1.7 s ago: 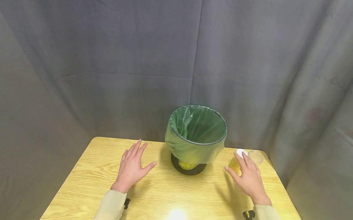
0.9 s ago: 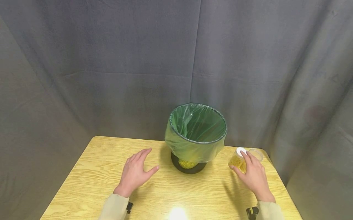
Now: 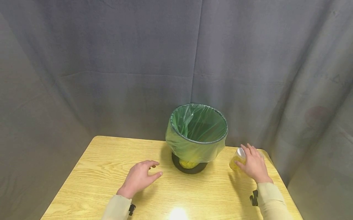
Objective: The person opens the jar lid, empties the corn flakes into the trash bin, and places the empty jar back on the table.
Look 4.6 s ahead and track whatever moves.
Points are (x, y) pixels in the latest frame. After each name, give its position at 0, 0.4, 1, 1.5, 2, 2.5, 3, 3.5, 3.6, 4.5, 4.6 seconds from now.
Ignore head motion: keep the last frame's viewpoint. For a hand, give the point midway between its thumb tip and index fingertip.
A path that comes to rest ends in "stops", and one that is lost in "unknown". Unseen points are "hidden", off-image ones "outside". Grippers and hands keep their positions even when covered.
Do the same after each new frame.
small clear jar of corn flakes: (237, 160) (237, 160) (233, 163) (228, 166) (224, 167) (217, 170) (208, 172) (195, 177) (192, 178) (180, 179) (180, 179)
round white jar lid: (242, 152) (242, 152) (237, 155) (231, 158) (228, 159) (223, 161) (216, 163) (203, 166) (200, 167) (186, 167) (186, 168)
left hand: (162, 165) (167, 170) (167, 170) (169, 170) (170, 170) (173, 171) (175, 172) (182, 175) stops
right hand: (236, 151) (236, 152) (234, 152) (227, 155) (223, 157) (218, 160) (211, 162) (198, 165) (195, 166) (182, 166) (183, 166)

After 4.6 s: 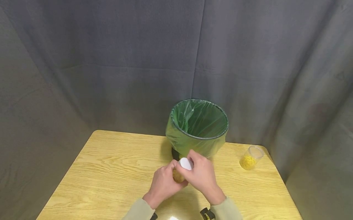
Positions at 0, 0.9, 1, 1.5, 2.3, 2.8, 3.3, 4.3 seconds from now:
small clear jar of corn flakes: (180, 174) (179, 177) (179, 178) (178, 185) (178, 177) stops
round white jar lid: (186, 164) (188, 166) (188, 166) (188, 172) (186, 168) (185, 171) (185, 171) (187, 173)
left hand: (184, 172) (187, 176) (187, 176) (190, 182) (180, 176) (182, 178) (179, 179) (180, 179)
right hand: (183, 162) (186, 164) (186, 164) (185, 168) (186, 166) (181, 169) (183, 166) (183, 172)

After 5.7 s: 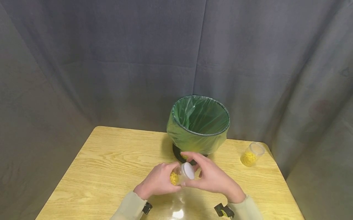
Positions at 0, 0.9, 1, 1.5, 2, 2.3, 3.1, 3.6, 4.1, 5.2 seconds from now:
small clear jar of corn flakes: (178, 176) (178, 177) (178, 177) (179, 177) (177, 175) (178, 174) (175, 165) (172, 157) (170, 150) (170, 131)
round white jar lid: (188, 170) (189, 171) (189, 172) (189, 171) (198, 167) (200, 168) (204, 174) (205, 178) (207, 182) (206, 188)
left hand: (182, 176) (180, 177) (180, 177) (180, 177) (177, 177) (178, 176) (176, 168) (175, 160) (172, 153) (170, 136)
right hand: (183, 165) (185, 169) (186, 170) (187, 171) (195, 167) (198, 166) (201, 171) (203, 173) (205, 178) (204, 184)

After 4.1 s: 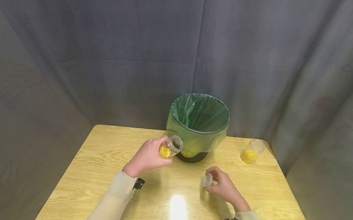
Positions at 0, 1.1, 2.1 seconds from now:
small clear jar of corn flakes: (170, 148) (169, 129) (171, 117)
left hand: (172, 151) (170, 134) (170, 123)

